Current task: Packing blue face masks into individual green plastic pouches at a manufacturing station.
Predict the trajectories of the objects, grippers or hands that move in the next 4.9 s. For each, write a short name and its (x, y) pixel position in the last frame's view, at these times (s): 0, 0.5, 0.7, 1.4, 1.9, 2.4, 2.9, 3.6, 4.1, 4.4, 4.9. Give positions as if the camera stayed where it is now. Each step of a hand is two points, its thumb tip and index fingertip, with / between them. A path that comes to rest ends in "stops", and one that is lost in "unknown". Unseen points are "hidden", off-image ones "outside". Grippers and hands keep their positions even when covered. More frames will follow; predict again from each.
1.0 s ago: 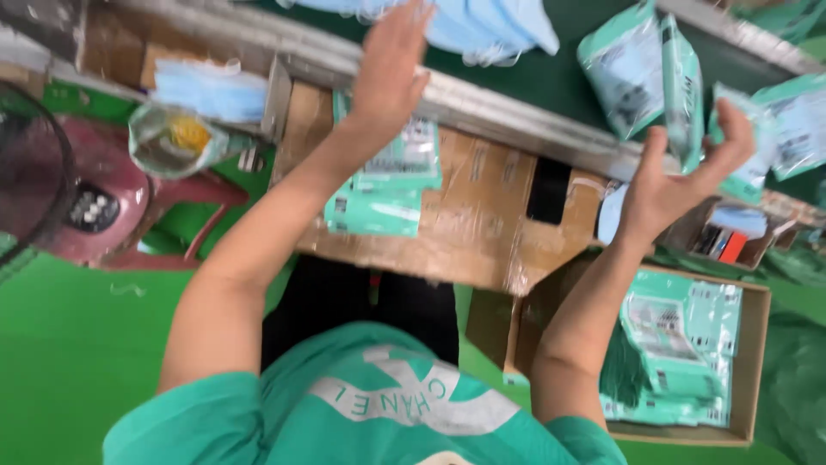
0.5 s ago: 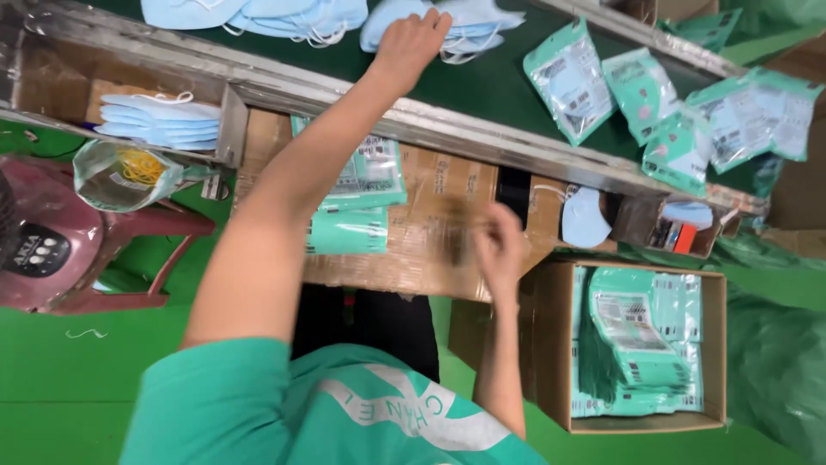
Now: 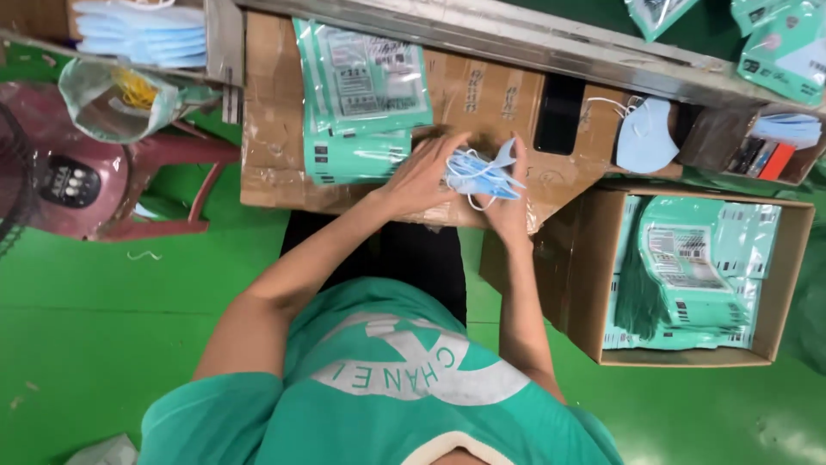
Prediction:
stack of blue face masks: (483, 174) (497, 150) (486, 180) (483, 180) (487, 176) (494, 167) (444, 148) (428, 186) (448, 174) (432, 148) (430, 134)
green plastic pouch with clear window: (365, 78) (365, 78) (365, 78) (365, 78) (365, 78) (365, 78) (358, 93) (385, 119) (420, 115) (387, 88) (404, 108)
left hand: (465, 190)/(469, 135) (463, 175)/(459, 147) (470, 197)/(464, 136) (474, 207)/(461, 136) (471, 185)/(457, 129) (408, 151)/(415, 133) (391, 137)/(396, 124) (425, 183)/(422, 180) (428, 179)/(428, 162) (416, 157)/(408, 151) (430, 175)/(429, 161)
right hand: (470, 183)/(518, 137) (481, 187)/(544, 145) (477, 205)/(541, 153) (465, 199)/(519, 143) (486, 194)/(507, 158) (513, 178)/(520, 158) (470, 144)/(473, 129) (447, 167)/(458, 158) (466, 158)/(511, 132) (453, 182)/(448, 168) (455, 173)/(449, 163)

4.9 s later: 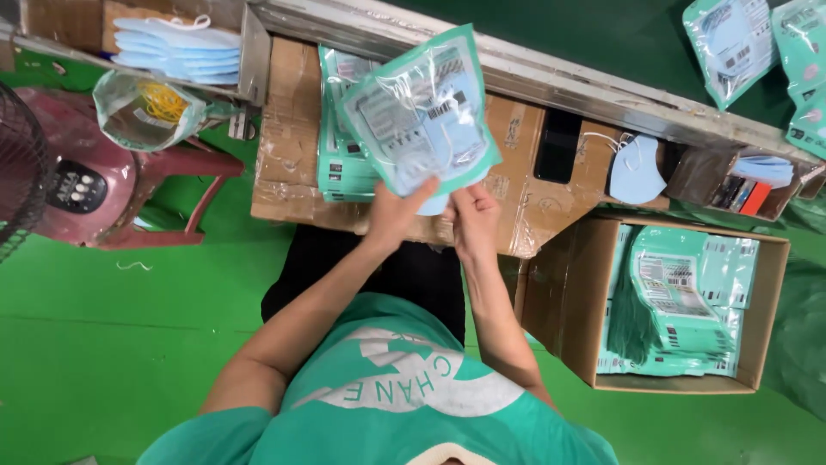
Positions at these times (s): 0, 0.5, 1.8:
stack of blue face masks: (439, 145) (444, 169) (438, 241)
green plastic pouch with clear window: (421, 116) (446, 166) (442, 239)
left hand: (436, 184)/(436, 170) (451, 250)/(455, 240) (404, 205)/(386, 216)
right hand: (458, 185)/(453, 175) (482, 191)/(484, 174) (509, 201)/(506, 205)

